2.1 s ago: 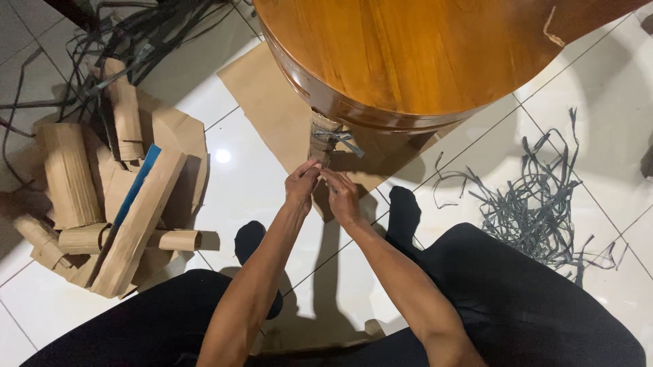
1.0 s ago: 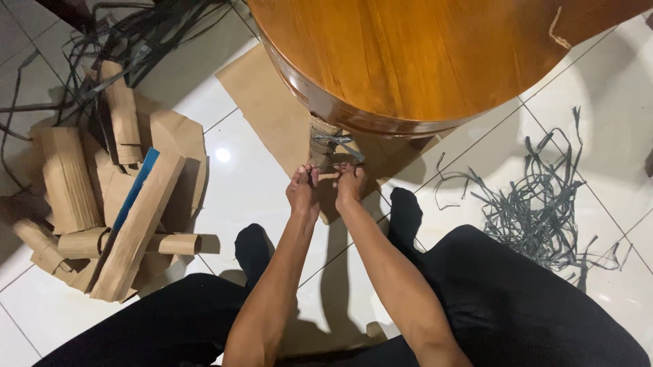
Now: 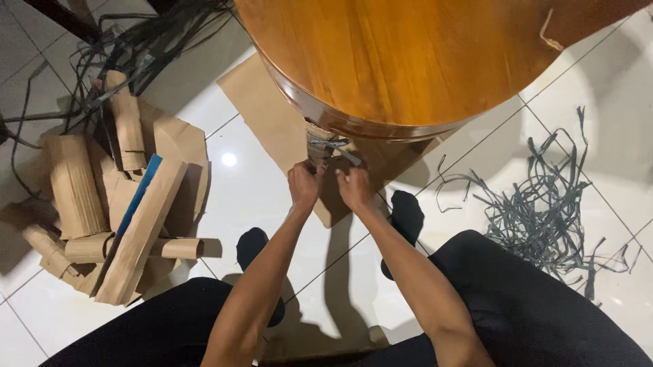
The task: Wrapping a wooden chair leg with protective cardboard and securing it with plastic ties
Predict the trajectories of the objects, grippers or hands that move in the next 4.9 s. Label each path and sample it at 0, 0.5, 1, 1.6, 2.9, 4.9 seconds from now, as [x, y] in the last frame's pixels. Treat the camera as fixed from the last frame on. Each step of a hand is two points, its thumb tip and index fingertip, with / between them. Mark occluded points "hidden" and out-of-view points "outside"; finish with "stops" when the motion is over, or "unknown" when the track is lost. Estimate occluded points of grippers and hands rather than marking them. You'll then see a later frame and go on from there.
dark gray plastic tie: [328, 166] [324, 171] [327, 170] [327, 168] [328, 171] [324, 137]
right hand: [341, 172]/[349, 177] [328, 174]/[326, 174] [328, 172]/[328, 172] [331, 166]/[331, 170] [339, 165]/[338, 170] [529, 219]/[529, 214]

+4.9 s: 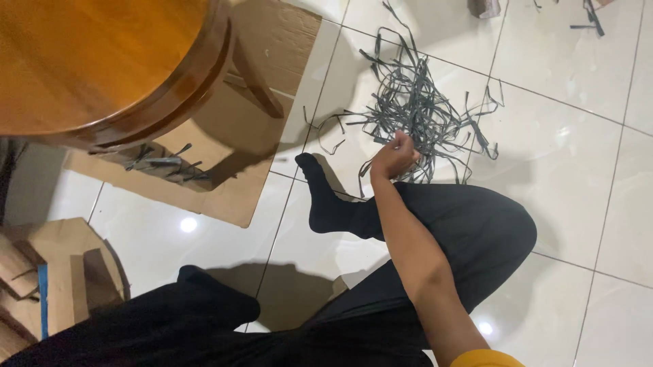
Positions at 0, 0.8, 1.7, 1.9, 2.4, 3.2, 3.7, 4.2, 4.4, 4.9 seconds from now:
dark gray plastic tie: [404, 138] [257, 155] [234, 193] [229, 206] [220, 206] [214, 206] [220, 207] [215, 209] [214, 211] [223, 208]
right hand: [397, 138]/[395, 133] [268, 158]/[267, 156] [257, 190]/[259, 186] [236, 203]/[235, 205] [220, 221]/[219, 220] [215, 203]/[214, 207] [221, 206]/[219, 205] [209, 210]/[212, 206] [209, 210]/[214, 205] [226, 201]/[227, 201]

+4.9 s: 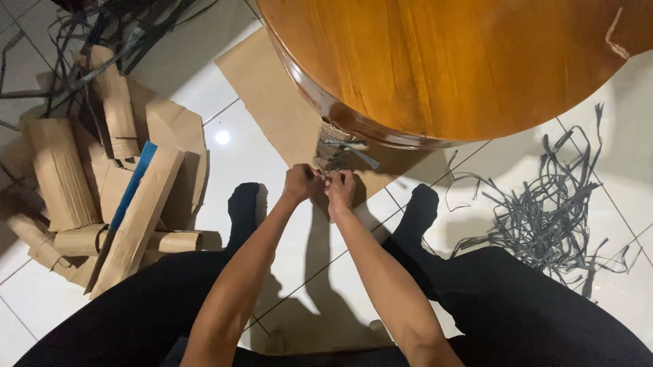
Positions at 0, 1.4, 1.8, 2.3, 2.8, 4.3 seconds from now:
right hand: [334, 172]/[334, 172] [340, 182]/[348, 170] [328, 177]/[332, 178] [336, 173]/[332, 179] [325, 172]/[323, 175] [332, 173]/[329, 177]

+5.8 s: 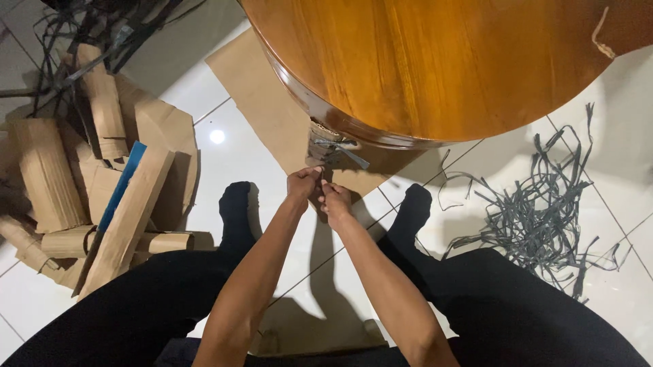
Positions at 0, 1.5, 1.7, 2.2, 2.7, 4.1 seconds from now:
left hand: [318, 174]/[320, 172] [316, 177]/[316, 171] [314, 177]/[315, 171] [310, 178]/[314, 171] [311, 176]/[309, 174] [275, 184]/[276, 180]
right hand: [324, 183]/[321, 187] [322, 175]/[319, 172] [320, 176]/[317, 173] [318, 176]/[316, 174] [319, 174]/[318, 170] [386, 175]/[384, 176]

